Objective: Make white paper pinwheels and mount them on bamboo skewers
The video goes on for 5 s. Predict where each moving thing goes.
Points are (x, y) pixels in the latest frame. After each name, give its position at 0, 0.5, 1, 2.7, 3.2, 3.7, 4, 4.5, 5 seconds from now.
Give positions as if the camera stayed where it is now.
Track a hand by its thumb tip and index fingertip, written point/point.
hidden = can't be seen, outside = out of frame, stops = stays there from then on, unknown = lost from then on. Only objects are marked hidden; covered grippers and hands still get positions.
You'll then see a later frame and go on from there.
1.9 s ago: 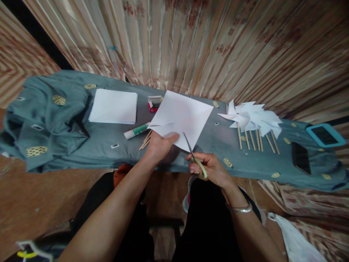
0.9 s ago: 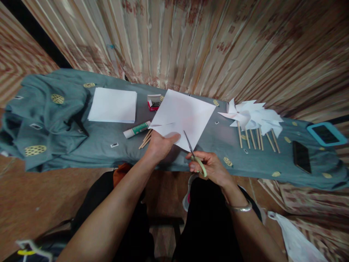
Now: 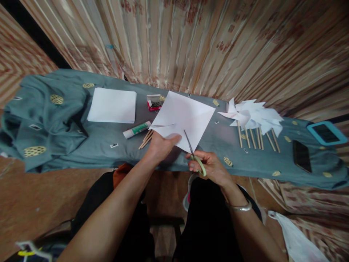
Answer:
white paper square with diagonal slits: (182, 120) (182, 121) (183, 122) (184, 124) (183, 125) (175, 121) (179, 127) (197, 148) (195, 153)
scissors with pale green handles: (194, 156) (194, 156) (194, 156) (194, 156) (194, 157) (196, 160) (218, 145) (231, 138) (225, 141)
left hand: (182, 136)/(175, 121) (182, 136)/(176, 122) (182, 137)/(177, 123) (183, 139)/(179, 128) (184, 138)/(177, 131) (176, 132)/(167, 119) (179, 139)/(171, 125) (187, 159)/(186, 150) (189, 157)/(188, 154)
right hand: (186, 167)/(186, 160) (187, 165)/(186, 160) (186, 167)/(186, 160) (186, 165)/(186, 160) (186, 167)/(186, 163) (195, 170)/(191, 168) (213, 151)/(208, 150) (222, 145)/(218, 141) (213, 150)/(213, 143)

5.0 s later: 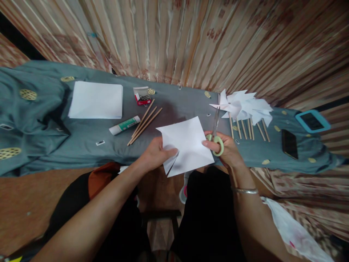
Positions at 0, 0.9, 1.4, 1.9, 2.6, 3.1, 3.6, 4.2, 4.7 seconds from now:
white paper square with diagonal slits: (185, 146) (177, 117) (154, 102) (158, 104) (161, 107) (162, 108) (163, 110) (164, 111) (171, 109)
scissors with pale green handles: (214, 133) (211, 125) (188, 152) (185, 153) (183, 152) (183, 153) (183, 155) (183, 154) (186, 152)
left hand: (178, 151)/(177, 148) (170, 122)/(174, 117) (145, 111)/(153, 106) (149, 114)/(157, 110) (152, 116)/(159, 111) (152, 115)/(155, 108) (152, 116)/(155, 110) (155, 116)/(159, 110) (165, 115)/(165, 109)
right hand: (203, 142)/(203, 136) (196, 129)/(197, 128) (186, 159)/(178, 156) (183, 162)/(176, 159) (182, 162)/(175, 159) (180, 163)/(175, 160) (179, 165)/(175, 161) (181, 166)/(176, 162) (182, 163)/(177, 158)

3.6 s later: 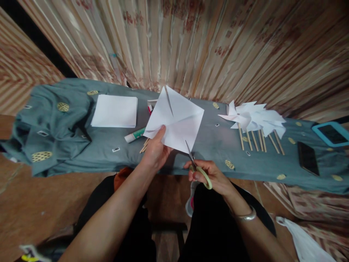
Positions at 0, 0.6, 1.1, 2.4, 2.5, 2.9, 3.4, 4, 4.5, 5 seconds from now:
white paper square with diagonal slits: (175, 121) (176, 122) (183, 120) (182, 119) (182, 119) (182, 119) (182, 119) (184, 120) (184, 120) (189, 122)
scissors with pale green handles: (194, 164) (194, 164) (196, 162) (197, 162) (197, 162) (197, 161) stops
left hand: (165, 127)/(168, 120) (168, 127)/(171, 120) (177, 126)/(177, 120) (187, 135)/(181, 127) (187, 134)/(181, 127) (188, 135)/(181, 127) (188, 134)/(181, 128) (185, 137)/(183, 132) (188, 136)/(183, 131) (190, 138)/(186, 133)
right hand: (191, 175)/(185, 171) (192, 176)/(186, 171) (194, 173)/(187, 167) (193, 172)/(188, 166) (193, 172)/(188, 166) stops

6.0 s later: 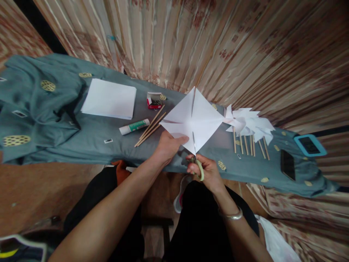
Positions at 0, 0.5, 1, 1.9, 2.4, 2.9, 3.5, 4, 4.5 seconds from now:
white paper square with diagonal slits: (192, 120) (194, 122) (194, 123) (195, 124) (195, 125) (195, 125) (186, 118) (177, 123) (190, 149)
scissors with pale green handles: (196, 156) (196, 155) (196, 155) (197, 155) (198, 154) (198, 154) (192, 161) (227, 147) (224, 139)
left hand: (190, 138)/(188, 131) (192, 139)/(189, 134) (192, 140)/(189, 135) (193, 142)/(190, 137) (193, 143)/(190, 139) (194, 143)/(190, 138) (185, 135)/(181, 126) (176, 138)/(173, 130) (181, 155)/(183, 147)
right hand: (187, 165)/(186, 160) (188, 164)/(186, 159) (187, 165)/(186, 159) (190, 163)/(187, 159) (189, 163)/(187, 160) (188, 164)/(188, 161) (189, 171)/(183, 167) (215, 153)/(214, 149) (212, 148)/(213, 140)

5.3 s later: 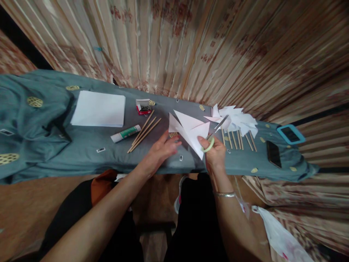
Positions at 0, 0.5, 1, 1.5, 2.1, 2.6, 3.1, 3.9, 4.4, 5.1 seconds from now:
white paper square with diagonal slits: (191, 131) (168, 128) (153, 118) (161, 120) (163, 121) (164, 122) (170, 123) (177, 123) (177, 123) (179, 126)
scissors with pale green handles: (214, 133) (193, 135) (179, 158) (180, 158) (181, 158) (181, 158) (187, 160) (192, 159) stops
left hand: (178, 142)/(177, 133) (171, 140)/(167, 134) (157, 129)/(154, 126) (163, 132)/(160, 130) (164, 134)/(161, 131) (165, 135)/(162, 131) (170, 136)/(169, 131) (176, 136)/(175, 132) (176, 136)/(174, 131) (178, 139)/(175, 132)
right hand: (197, 138)/(201, 135) (180, 142)/(184, 138) (175, 170)/(172, 166) (177, 168)/(174, 166) (178, 168)/(174, 166) (179, 169)/(175, 166) (184, 171)/(180, 168) (190, 172)/(185, 169) stops

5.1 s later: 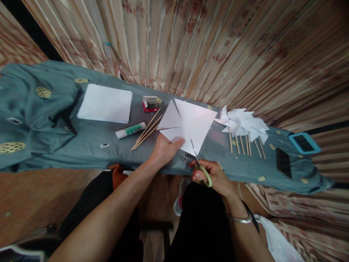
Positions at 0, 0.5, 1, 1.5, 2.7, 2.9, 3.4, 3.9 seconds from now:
left hand: (184, 140)/(181, 132) (184, 141)/(181, 134) (183, 141)/(181, 133) (184, 142)/(181, 135) (186, 145)/(183, 139) stops

